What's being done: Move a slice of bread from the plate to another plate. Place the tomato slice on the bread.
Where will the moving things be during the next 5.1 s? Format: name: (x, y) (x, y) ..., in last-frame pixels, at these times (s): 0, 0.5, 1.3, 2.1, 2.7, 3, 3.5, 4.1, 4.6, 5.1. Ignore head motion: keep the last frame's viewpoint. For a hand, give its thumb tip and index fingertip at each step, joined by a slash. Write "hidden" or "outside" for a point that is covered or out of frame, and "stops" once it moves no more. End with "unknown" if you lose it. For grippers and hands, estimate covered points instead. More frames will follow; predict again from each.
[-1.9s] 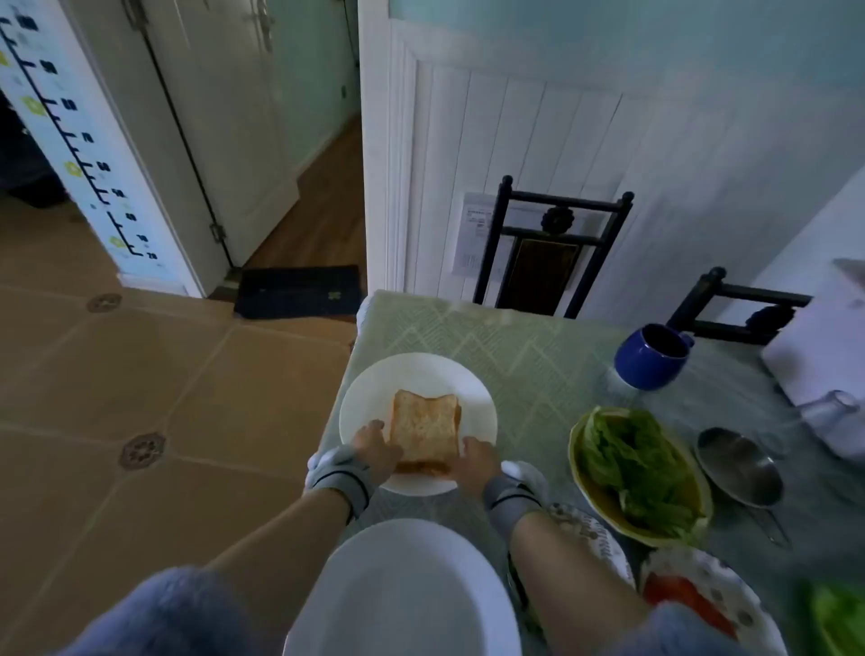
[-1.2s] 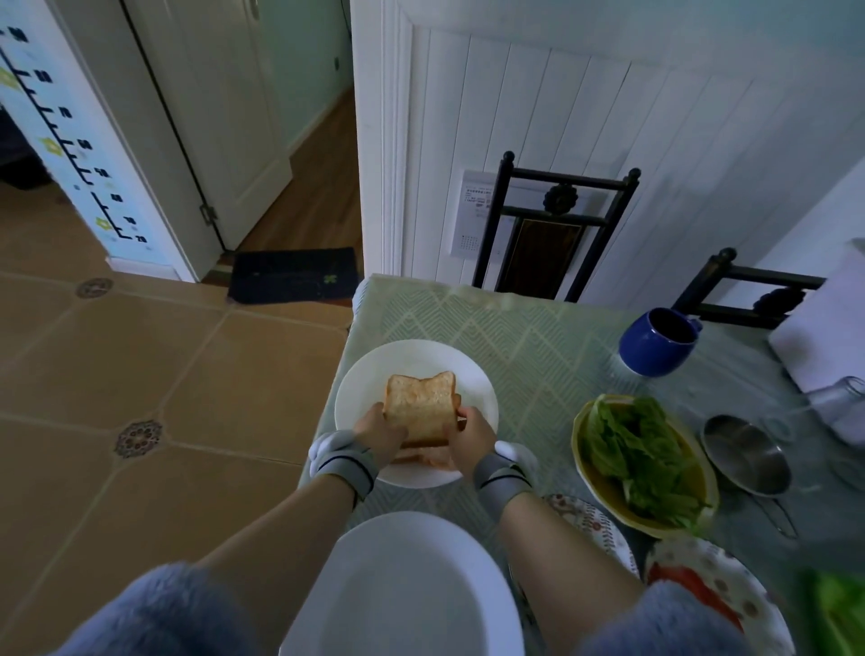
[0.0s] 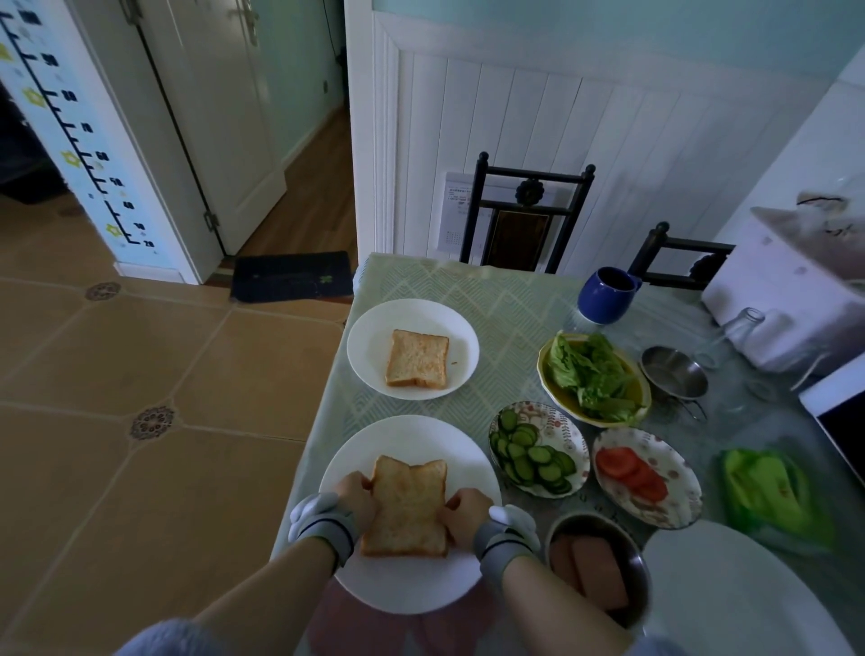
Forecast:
red tomato slice: (615, 463) (615, 463) (605, 459) (606, 454) (612, 463) (604, 464) (431, 459) (387, 484) stops
red tomato slice: (635, 475) (635, 475) (623, 460) (619, 478) (628, 486) (631, 491) (509, 484) (442, 485) (432, 483) (428, 490)
red tomato slice: hidden hidden hidden hidden (636, 494) (645, 500) (521, 492) (451, 491) (446, 488) (471, 478)
left hand: (367, 490)/(370, 488) (384, 470)/(379, 473) (549, 453)/(546, 466) (550, 468)/(554, 475) (557, 466)/(554, 471) (602, 457)/(592, 467) (427, 462)/(430, 459) (382, 474)/(371, 465) (415, 479)/(415, 478) (412, 481)/(406, 489)
right hand: (443, 508)/(445, 525) (458, 488)/(470, 505) (609, 465)/(629, 455) (627, 451)/(639, 453) (631, 467)/(634, 470) (623, 473)/(624, 470) (500, 466)/(504, 473) (448, 477)/(435, 467) (436, 465)/(428, 464) (470, 473)/(460, 468)

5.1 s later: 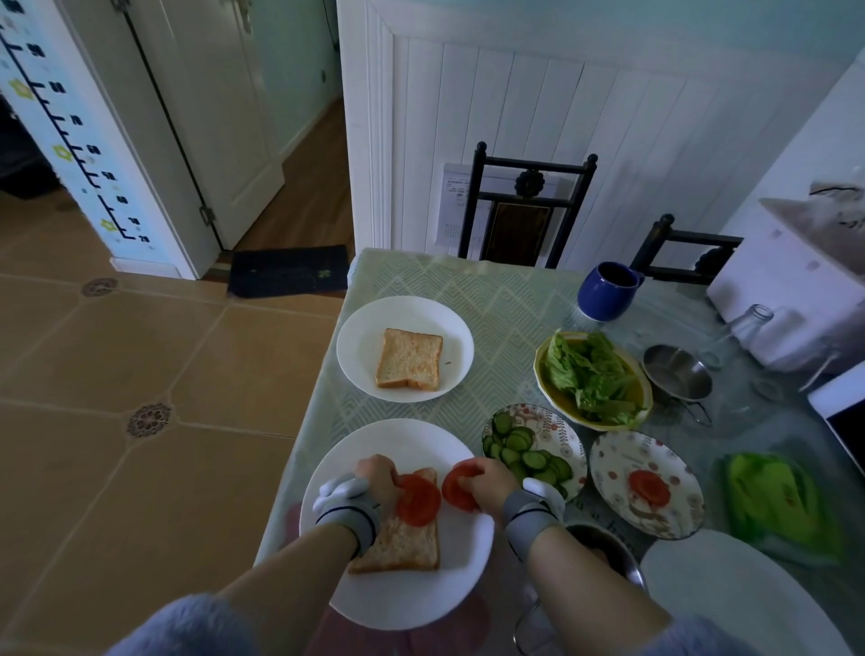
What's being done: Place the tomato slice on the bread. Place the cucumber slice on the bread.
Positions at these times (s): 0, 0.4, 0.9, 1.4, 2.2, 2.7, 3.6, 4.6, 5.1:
red tomato slice: (462, 486) (410, 509) (373, 548) stops
red tomato slice: (649, 488) (649, 488) (649, 488) (649, 488) (637, 474) (452, 491) (420, 538) stops
bunch of cucumber slices: (542, 467) (542, 467) (542, 467) (542, 467) (542, 467) (542, 467) (542, 467) (536, 462) (533, 443)
left hand: (400, 488)/(393, 498) (363, 473)/(354, 470) (346, 501)/(350, 498) (464, 462)/(467, 476) (533, 469)/(529, 476) (406, 480)/(407, 485) (404, 490)/(402, 491) (464, 470)/(464, 477) (459, 463)/(460, 467)
right hand: (461, 480)/(451, 474) (406, 507)/(408, 492) (382, 528)/(381, 516) (530, 468)/(524, 483) (646, 477)/(643, 474) (438, 491)/(444, 485) (449, 510)/(443, 512) (535, 474)/(534, 449) (541, 442)/(535, 457)

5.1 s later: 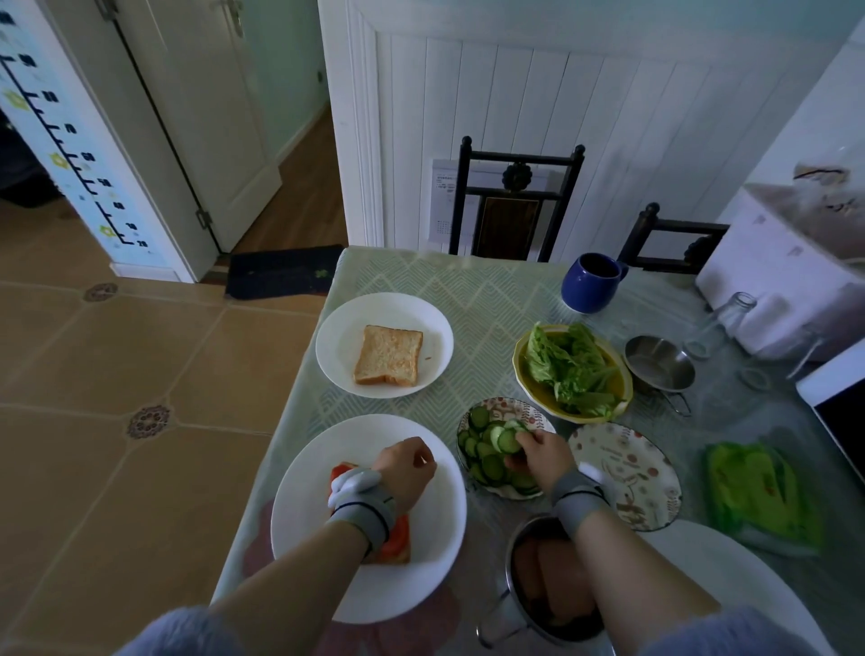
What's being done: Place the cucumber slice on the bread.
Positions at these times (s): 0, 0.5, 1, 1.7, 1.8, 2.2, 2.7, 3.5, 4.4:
bunch of cucumber slices: (507, 437) (395, 473) (361, 489) (371, 476) (370, 478) (367, 478) (359, 478) (360, 478) (393, 476)
left hand: (430, 457)/(430, 461) (386, 472)/(384, 470) (350, 472)/(347, 480) (351, 476)/(350, 475) (352, 476)/(349, 475) (344, 475)/(339, 476) (332, 478)/(328, 479) (334, 477)/(330, 483) (375, 474)/(377, 478)
right hand: (514, 435)/(507, 450) (396, 464)/(394, 479) (361, 476)/(354, 478) (363, 475)/(370, 481) (365, 477)/(373, 480) (365, 477)/(370, 473) (359, 475)/(373, 472) (364, 472)/(377, 475) (382, 461)/(381, 467)

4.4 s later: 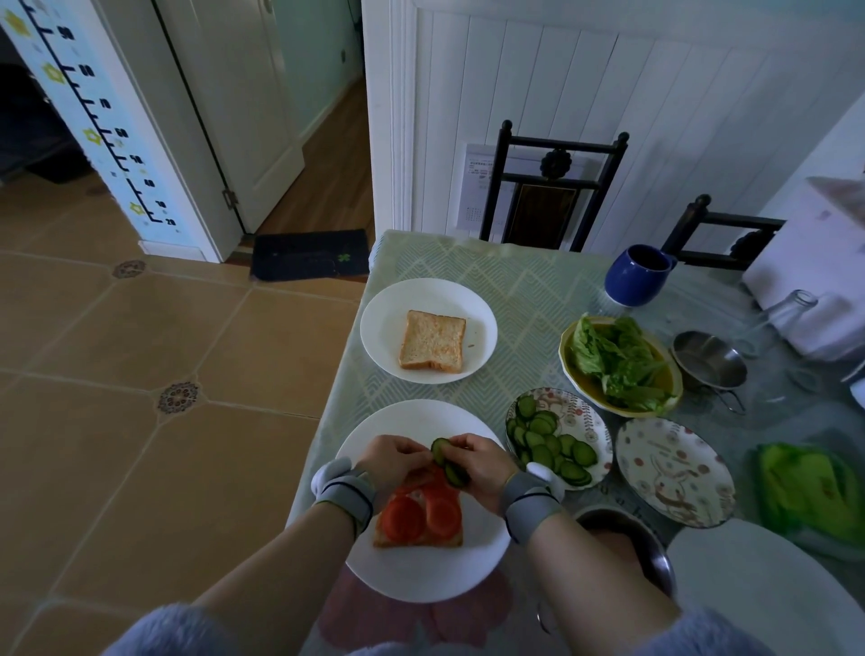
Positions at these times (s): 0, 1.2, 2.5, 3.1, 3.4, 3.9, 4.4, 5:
bunch of cucumber slices: (449, 461) (439, 465) (417, 479) (410, 483) (420, 483) (433, 480) stops
left hand: (430, 458)/(434, 462) (404, 446)/(408, 448) (381, 491)/(385, 485) (381, 492)/(385, 484) (418, 489)/(406, 475) (428, 495)/(419, 482) (441, 450)/(440, 444) (460, 446)/(457, 442)
right hand: (436, 446)/(437, 452) (466, 438)/(466, 444) (437, 474)/(431, 473) (428, 474)/(426, 466) (435, 476)/(430, 469) (448, 487)/(449, 478) (521, 454)/(533, 445) (536, 450)/(538, 444)

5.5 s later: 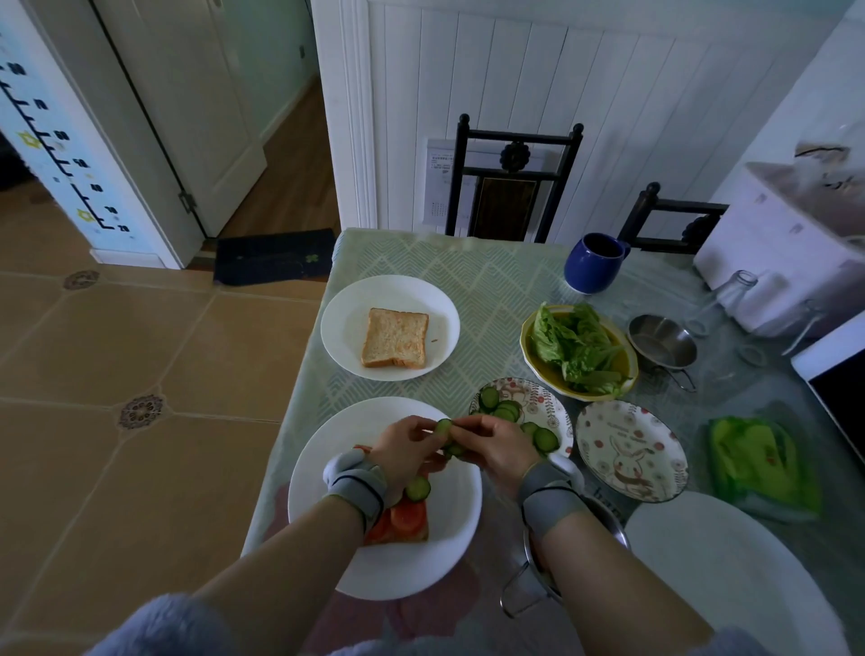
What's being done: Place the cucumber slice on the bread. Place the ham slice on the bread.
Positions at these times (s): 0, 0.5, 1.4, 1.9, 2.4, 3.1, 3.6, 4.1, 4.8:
small bunch of cucumber slices: (447, 437) (403, 445) (383, 488) (379, 494) (375, 518) (378, 521) (387, 520) stops
pink ham slice: (579, 545) (579, 545) (579, 545) (579, 545) (579, 545) (579, 545) (579, 545) (572, 540) (564, 533)
left hand: (448, 433)/(446, 431) (383, 424)/(377, 422) (385, 491)/(373, 489) (361, 504)/(356, 502) (355, 513)/(348, 510) (353, 519)/(348, 514) (347, 492)/(343, 496) (464, 460)/(459, 468) (482, 482)/(478, 489)
right hand: (448, 432)/(446, 428) (429, 456)/(429, 448) (382, 466)/(383, 462) (391, 482)/(390, 485) (386, 501)/(392, 498) (400, 501)/(396, 493) (406, 485)/(407, 487) (530, 483)/(528, 488) (560, 532)/(599, 511)

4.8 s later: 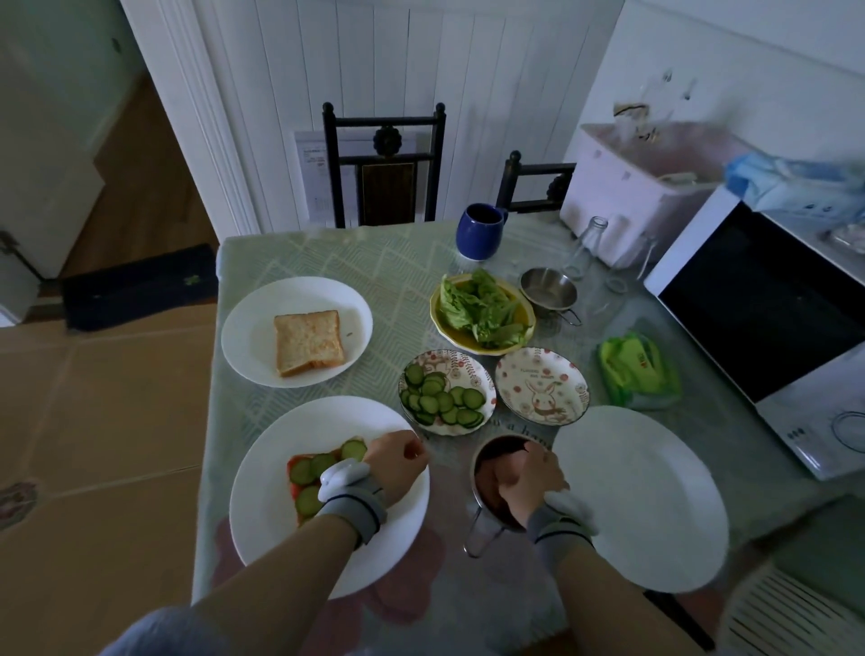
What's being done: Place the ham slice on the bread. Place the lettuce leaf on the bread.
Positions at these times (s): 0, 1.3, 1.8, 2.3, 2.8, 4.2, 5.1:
pink ham slice: (504, 472) (329, 487) (329, 486) (335, 479) hidden hidden hidden
small lettuce leaf: (457, 306) (457, 306) (457, 306) (457, 306) (457, 306) (434, 327) (420, 338)
large lettuce leaf: (481, 307) (481, 307) (481, 307) (481, 307) (481, 307) (475, 309) (465, 296)
left hand: (425, 451)/(423, 458) (314, 485)/(304, 491) (309, 482)/(306, 490) (349, 399)/(348, 407) (452, 312)/(451, 322) (448, 319)/(447, 308) (424, 317)/(438, 315)
right hand: (501, 473)/(528, 445) (335, 457)/(342, 450) (343, 459)/(349, 458) (414, 395)/(412, 414) (488, 328)/(494, 295) (512, 325)/(501, 302) (481, 277)/(485, 286)

